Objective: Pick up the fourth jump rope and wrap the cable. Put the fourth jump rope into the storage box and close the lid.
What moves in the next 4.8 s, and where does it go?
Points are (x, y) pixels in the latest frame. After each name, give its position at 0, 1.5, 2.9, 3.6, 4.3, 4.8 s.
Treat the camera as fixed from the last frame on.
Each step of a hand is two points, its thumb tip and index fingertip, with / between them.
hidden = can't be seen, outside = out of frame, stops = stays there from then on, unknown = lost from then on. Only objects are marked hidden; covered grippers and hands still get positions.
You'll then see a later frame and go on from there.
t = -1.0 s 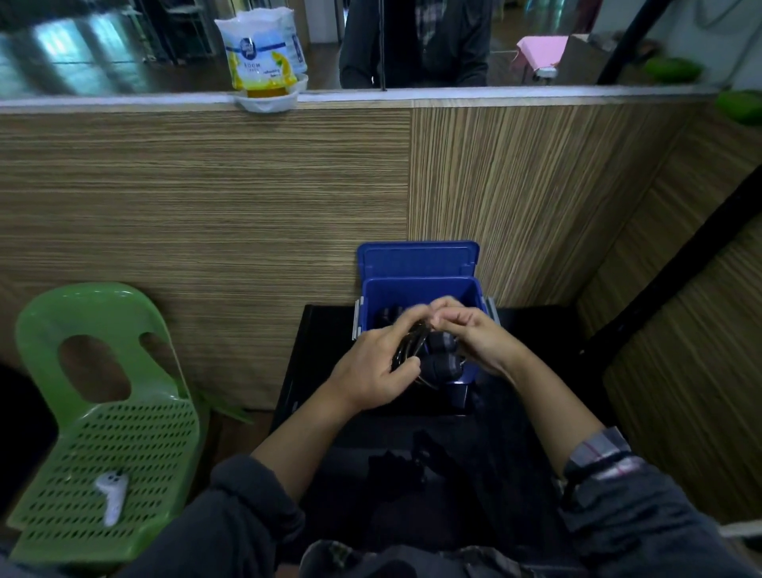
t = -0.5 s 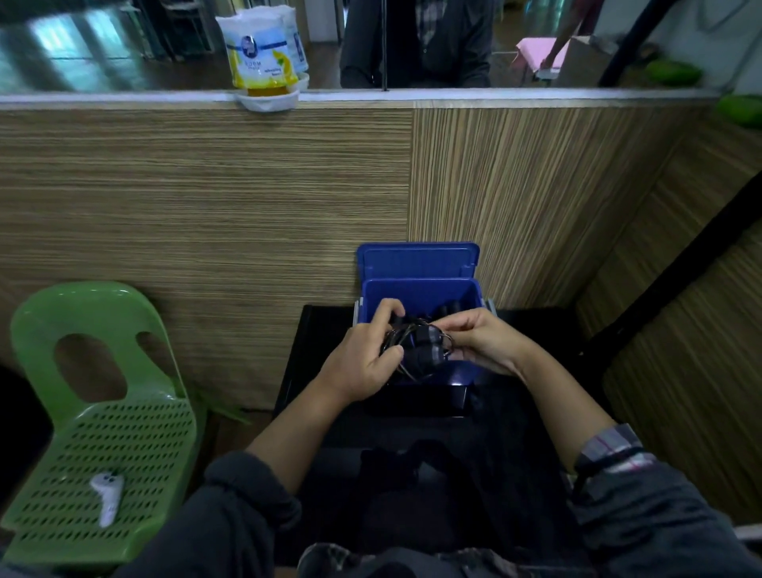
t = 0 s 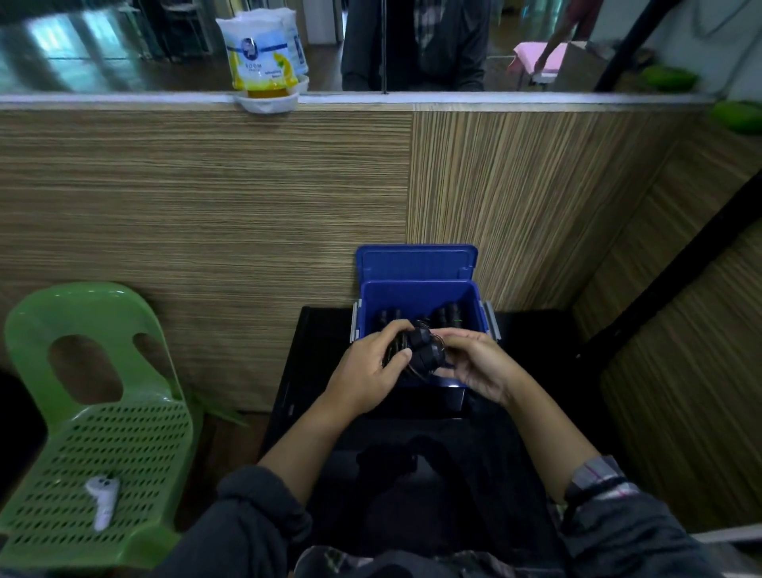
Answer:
black coiled jump rope: (419, 350) (420, 330) (423, 339) hidden hidden hidden
blue storage box lid with black handle: (417, 265) (417, 265) (427, 280) (428, 327) stops
left hand: (409, 349)/(413, 325) (375, 326)/(360, 301) (368, 337)/(366, 313) (366, 332)/(365, 330) (365, 321)/(366, 318) (370, 329)/(362, 318)
right hand: (436, 341)/(420, 337) (420, 325)/(433, 311) (431, 287)/(434, 280) (423, 376)/(415, 340) stops

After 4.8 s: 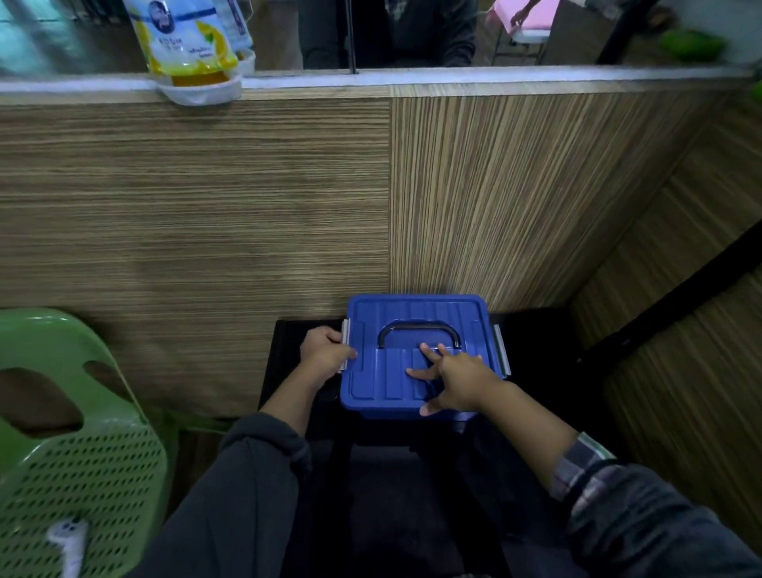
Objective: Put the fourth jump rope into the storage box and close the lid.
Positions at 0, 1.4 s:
left hand: (354, 355)/(344, 343) (394, 356)/(361, 326)
right hand: (421, 412)/(407, 366) (470, 359)/(487, 359)

